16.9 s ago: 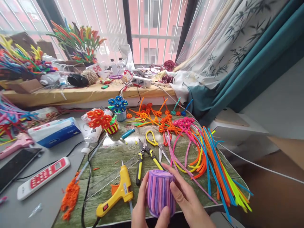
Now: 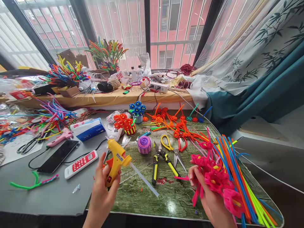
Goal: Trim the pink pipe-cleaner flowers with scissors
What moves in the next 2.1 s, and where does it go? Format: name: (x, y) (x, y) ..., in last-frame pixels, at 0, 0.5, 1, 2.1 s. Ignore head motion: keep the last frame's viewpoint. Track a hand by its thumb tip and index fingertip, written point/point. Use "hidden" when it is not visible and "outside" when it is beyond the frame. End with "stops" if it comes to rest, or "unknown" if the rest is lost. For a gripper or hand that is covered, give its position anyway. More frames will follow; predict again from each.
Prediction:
bunch of pink pipe-cleaner flowers: (217, 177) (216, 175) (214, 174) (212, 173)
yellow hot glue gun: (117, 158) (126, 150) (129, 146) (134, 141)
left hand: (118, 172)/(103, 155) (125, 156)/(120, 149) (130, 153)/(126, 148) (136, 149)/(131, 145)

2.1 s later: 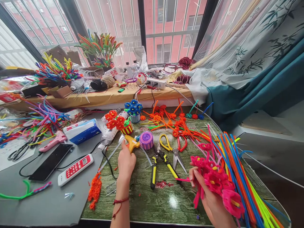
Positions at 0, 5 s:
yellow hot glue gun: (131, 142) (127, 148)
scissors with yellow and red handles: (174, 149) (183, 146)
left hand: (134, 151)/(129, 147) (185, 149)/(182, 142)

